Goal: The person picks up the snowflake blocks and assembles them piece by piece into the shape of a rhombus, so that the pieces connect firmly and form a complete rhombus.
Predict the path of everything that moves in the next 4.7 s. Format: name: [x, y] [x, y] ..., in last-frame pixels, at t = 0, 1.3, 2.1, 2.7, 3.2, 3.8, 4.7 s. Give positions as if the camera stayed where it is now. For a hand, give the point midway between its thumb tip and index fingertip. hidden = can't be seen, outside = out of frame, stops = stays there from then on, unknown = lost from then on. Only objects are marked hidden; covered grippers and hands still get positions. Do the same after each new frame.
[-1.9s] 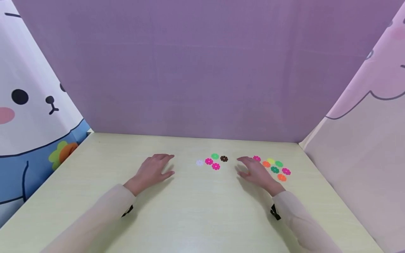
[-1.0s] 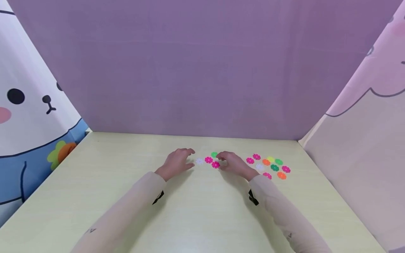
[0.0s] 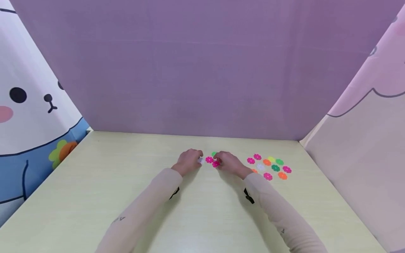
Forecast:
pink snowflake block: [216, 164] [215, 163] [213, 158] [208, 160] [207, 160] [205, 161] [203, 161]
right hand: [214, 164] [214, 162] [214, 155] [208, 158] [206, 158] [204, 158] [202, 158]

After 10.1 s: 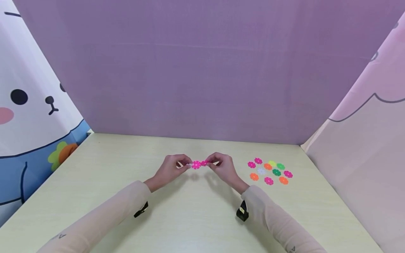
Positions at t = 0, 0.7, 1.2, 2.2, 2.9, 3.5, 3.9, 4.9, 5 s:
right hand: [205, 163] [204, 162] [204, 162] [204, 162] [203, 163] [210, 160] [216, 158] stops

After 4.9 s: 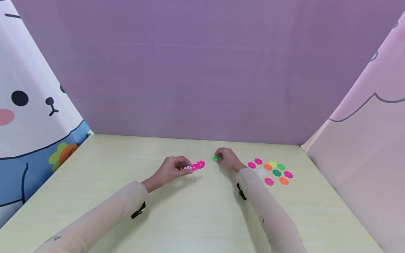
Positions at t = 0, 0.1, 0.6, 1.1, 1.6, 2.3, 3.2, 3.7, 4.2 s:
light green snowflake block: [216, 159] [216, 158] [218, 160] [218, 156] [212, 159] [207, 161] [206, 161] stops
right hand: [215, 159] [215, 159] [217, 157] [218, 154] [213, 157] [208, 159] [206, 160] stops

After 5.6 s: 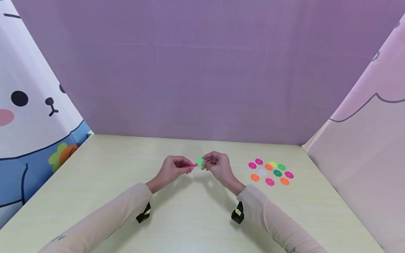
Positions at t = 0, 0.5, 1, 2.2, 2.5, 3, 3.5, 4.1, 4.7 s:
brown snowflake block: hidden [229, 161] hidden [225, 161] [226, 162] [222, 161] [215, 161] [207, 160] [205, 160]
right hand: [201, 162] [200, 162] [205, 159] [224, 161] [225, 161] [224, 160] [217, 161] [210, 161] [208, 162]

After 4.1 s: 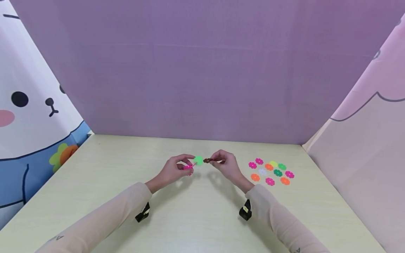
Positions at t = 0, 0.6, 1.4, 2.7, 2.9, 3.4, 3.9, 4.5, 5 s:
pink snowflake block: [187, 167] [187, 168] [187, 174] stops
light green snowflake block: [199, 161] [197, 161] [196, 161] [195, 162] [195, 163] [194, 163] [193, 162] stops
brown snowflake block: [207, 160] [205, 160] [202, 161] [201, 162] [201, 162] [201, 162] [200, 160] [198, 159] [197, 158]
right hand: [209, 161] [207, 162] [205, 162] [203, 164] [203, 163] [208, 162] [228, 165] [251, 173] [255, 178]

